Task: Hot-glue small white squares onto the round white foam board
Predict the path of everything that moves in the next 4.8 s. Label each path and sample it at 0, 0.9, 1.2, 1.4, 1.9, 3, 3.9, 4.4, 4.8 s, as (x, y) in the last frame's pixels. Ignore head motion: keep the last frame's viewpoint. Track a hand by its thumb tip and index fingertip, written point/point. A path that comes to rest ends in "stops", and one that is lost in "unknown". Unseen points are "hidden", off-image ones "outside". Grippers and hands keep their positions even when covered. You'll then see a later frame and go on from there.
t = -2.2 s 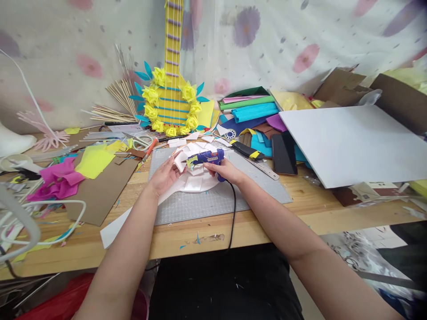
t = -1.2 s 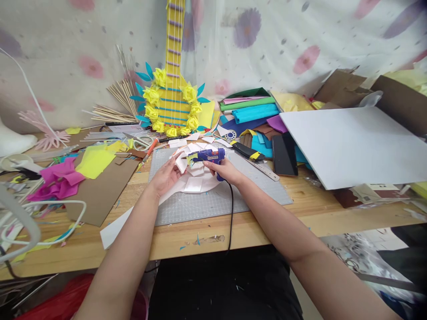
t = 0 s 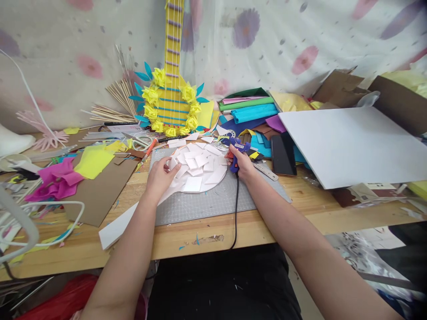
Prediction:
blue hot glue gun: (235, 148) (233, 147) (233, 148) (232, 147) (232, 148) (239, 146) (234, 145) (217, 153) (217, 154)
small white foam square: hidden hidden hidden hidden hidden hidden (182, 141) (185, 152) (186, 153)
right hand: (230, 144)/(229, 153) (226, 145)/(227, 155) (227, 146)/(227, 155) (226, 146)/(227, 155) (226, 147)/(226, 155) (235, 139)/(233, 150) (226, 147)/(225, 155) (210, 158)/(213, 164) (210, 159)/(212, 164)

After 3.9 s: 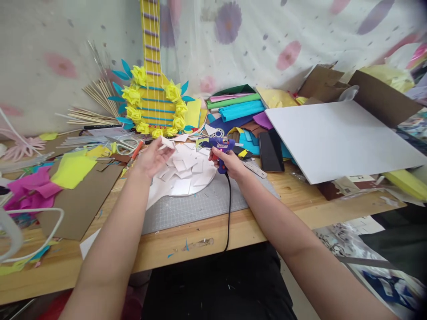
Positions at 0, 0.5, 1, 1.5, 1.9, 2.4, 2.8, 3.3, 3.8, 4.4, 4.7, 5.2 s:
blue hot glue gun: (220, 146) (203, 155) (203, 156) (205, 154) (207, 154) (204, 156) (202, 156) (202, 155) (204, 154) (219, 149) stops
small white foam square: (167, 143) (170, 155) (171, 156) (172, 158) (170, 157) (169, 156) (171, 155) (170, 155) (171, 156) (159, 173) (170, 178) (169, 177)
left hand: (163, 136)/(164, 140) (166, 151)/(173, 152) (169, 153)/(175, 154) (167, 154)/(175, 153) (165, 153)/(172, 153) (164, 153)/(170, 152) (168, 154)/(172, 153) (173, 157)/(175, 156) (167, 154)/(172, 152) (174, 178)/(163, 163) (178, 184)/(170, 168) (177, 184)/(171, 168)
right hand: (212, 148)/(212, 156) (196, 161)/(200, 166) (195, 162)/(199, 166) (196, 159)/(204, 168) (198, 159)/(206, 166) (197, 162)/(206, 168) (193, 163)/(203, 170) (194, 161)/(203, 169) (195, 161)/(204, 166) (210, 150)/(213, 158) stops

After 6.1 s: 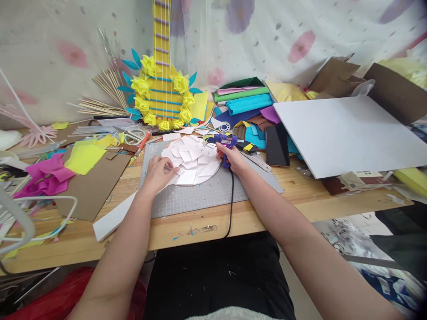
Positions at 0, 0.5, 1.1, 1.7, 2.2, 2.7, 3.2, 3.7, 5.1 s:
blue hot glue gun: (225, 141) (225, 142) (224, 142) (225, 142) (232, 140) (235, 138) (235, 137) (233, 135) (207, 152)
small white foam square: (187, 131) (187, 131) (187, 131) (187, 131) (187, 131) (187, 131) (191, 127) (184, 118) (176, 156)
left hand: (176, 169)/(172, 168) (175, 170)/(170, 170) (175, 170)/(170, 170) (176, 170)/(169, 171) (174, 153)/(174, 147) (179, 130)/(177, 138) (187, 134)/(195, 125) (185, 126)/(186, 116) (176, 146)/(178, 144)
right hand: (216, 143)/(218, 151) (215, 143)/(218, 151) (215, 143)/(218, 151) (216, 142)/(219, 150) (227, 132)/(224, 144) (228, 132)/(228, 142) (227, 134)/(228, 141) (226, 134)/(227, 138) (200, 161)/(205, 163)

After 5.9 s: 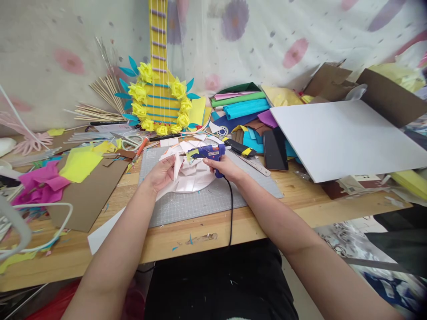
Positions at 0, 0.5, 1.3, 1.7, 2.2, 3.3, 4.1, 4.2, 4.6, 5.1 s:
blue hot glue gun: (210, 154) (209, 154) (225, 146) (227, 146) (226, 146) (225, 146) (225, 146) (225, 146) (229, 144) (234, 142)
small white foam square: (177, 164) (176, 163) (184, 168) (186, 172) stops
left hand: (178, 155)/(180, 156) (176, 154)/(179, 155) (189, 178)/(194, 165) (185, 180)/(193, 172) (173, 164)/(172, 163) (189, 176)/(179, 168) (189, 176)/(179, 168) (189, 175)/(179, 168) (169, 156)/(163, 154) (165, 149)/(165, 142)
right hand: (201, 160)/(210, 166) (201, 163)/(206, 164) (216, 148)/(219, 153) (216, 147)/(219, 153) (215, 147)/(219, 153) (214, 148)/(218, 153) (214, 147)/(218, 153) (214, 147)/(218, 153) (219, 143)/(222, 150) (227, 136)/(228, 147)

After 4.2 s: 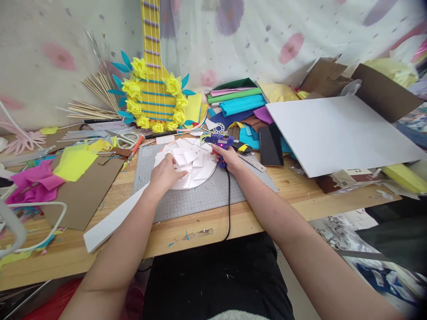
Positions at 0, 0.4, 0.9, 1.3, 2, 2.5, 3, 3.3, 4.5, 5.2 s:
blue hot glue gun: (221, 142) (224, 140) (230, 139) (230, 139) (225, 139) (206, 147) (204, 150) (206, 149) (206, 148) (205, 151)
small white foam square: (165, 140) (165, 140) (165, 139) (167, 140) (162, 137) (173, 148) (173, 149) (173, 150) (176, 155) (174, 152)
left hand: (186, 172)/(175, 166) (165, 154)/(158, 152) (161, 147)/(161, 140) (164, 146)/(160, 142) (160, 128)/(164, 135) (168, 145)/(174, 146) (171, 147)/(176, 147) (169, 147)/(175, 147) (175, 151)/(178, 152) (172, 148)/(177, 149)
right hand: (210, 144)/(214, 149) (214, 139)/(217, 147) (223, 133)/(223, 143) (222, 133)/(222, 143) (218, 139)/(218, 145) (199, 154)/(203, 160) (197, 157)/(203, 162) (198, 156)/(207, 162) (198, 154)/(206, 161) (199, 159)/(202, 165)

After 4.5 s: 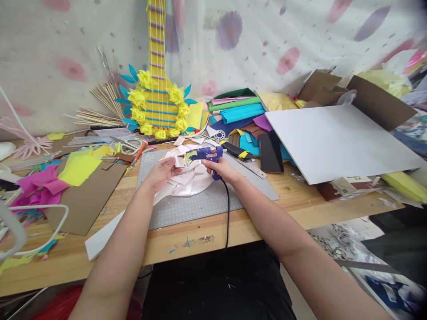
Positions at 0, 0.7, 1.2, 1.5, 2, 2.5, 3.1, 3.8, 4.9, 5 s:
blue hot glue gun: (208, 155) (206, 158) (210, 154) (207, 155) (214, 154) (227, 148) stops
small white foam square: (179, 161) (177, 158) (178, 159) (179, 160) (173, 156) (196, 167) stops
left hand: (178, 157)/(181, 158) (175, 155)/(179, 155) (175, 157)/(181, 157) (176, 157)/(181, 157) (169, 152)/(176, 154) (204, 178)/(203, 159) (205, 175)/(199, 161) (200, 171)/(201, 169) stops
right hand: (200, 160)/(208, 167) (201, 166)/(204, 171) (202, 161)/(208, 166) (200, 162)/(208, 169) (205, 162)/(212, 169) (221, 145)/(222, 152) stops

